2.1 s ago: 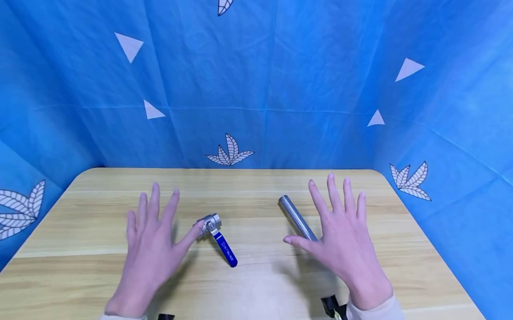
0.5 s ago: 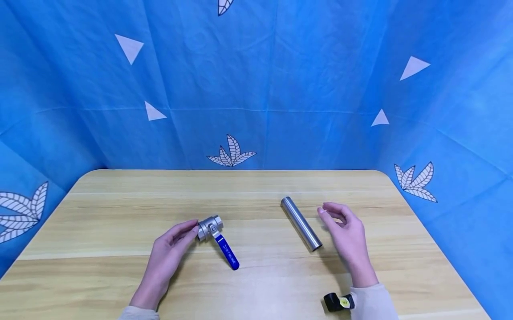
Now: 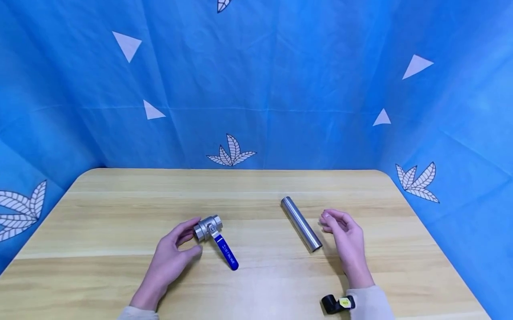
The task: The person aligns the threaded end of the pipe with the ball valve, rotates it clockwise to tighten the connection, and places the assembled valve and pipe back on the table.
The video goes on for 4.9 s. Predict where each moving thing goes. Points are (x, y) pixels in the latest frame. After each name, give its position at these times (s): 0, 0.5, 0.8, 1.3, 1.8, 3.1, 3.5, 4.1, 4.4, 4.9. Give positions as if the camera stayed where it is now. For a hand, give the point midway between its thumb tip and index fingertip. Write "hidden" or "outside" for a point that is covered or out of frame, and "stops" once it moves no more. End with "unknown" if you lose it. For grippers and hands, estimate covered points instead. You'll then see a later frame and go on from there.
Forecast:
steel ball valve with blue handle: (211, 228) (210, 229) (211, 229) (212, 230) (209, 229) (209, 226) (212, 226) (225, 231) (225, 232) (221, 231)
threaded steel pipe: (301, 223) (302, 222) (303, 222) (302, 222) (302, 223) (281, 216) (279, 222) (272, 228) stops
left hand: (198, 233) (202, 230) (204, 229) (205, 231) (202, 226) (207, 227) (207, 227) (217, 231) stops
right hand: (322, 213) (305, 232) (304, 234) (303, 234) (303, 234) (296, 220) (294, 222) (288, 226) stops

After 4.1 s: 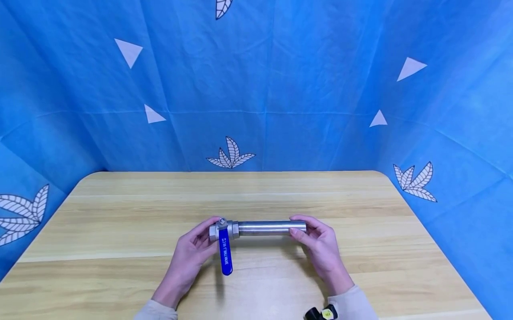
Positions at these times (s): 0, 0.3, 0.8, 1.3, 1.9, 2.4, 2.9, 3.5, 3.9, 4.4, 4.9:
right hand: (287, 226) (287, 225) (285, 226) (283, 227) (286, 216) (284, 219) (283, 223) (283, 225) (283, 218) (287, 216) (286, 220)

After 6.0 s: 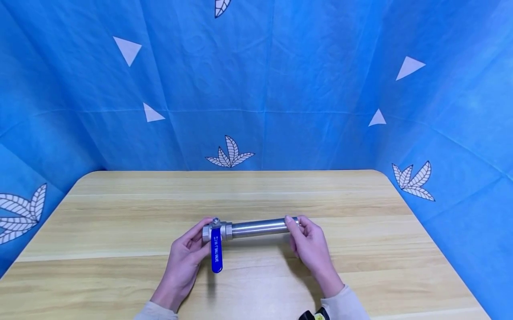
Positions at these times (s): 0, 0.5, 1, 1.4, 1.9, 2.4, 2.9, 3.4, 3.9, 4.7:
right hand: (284, 226) (284, 212) (283, 221) (285, 219) (284, 222) (285, 222) (283, 226) (284, 227) (281, 228) (282, 223)

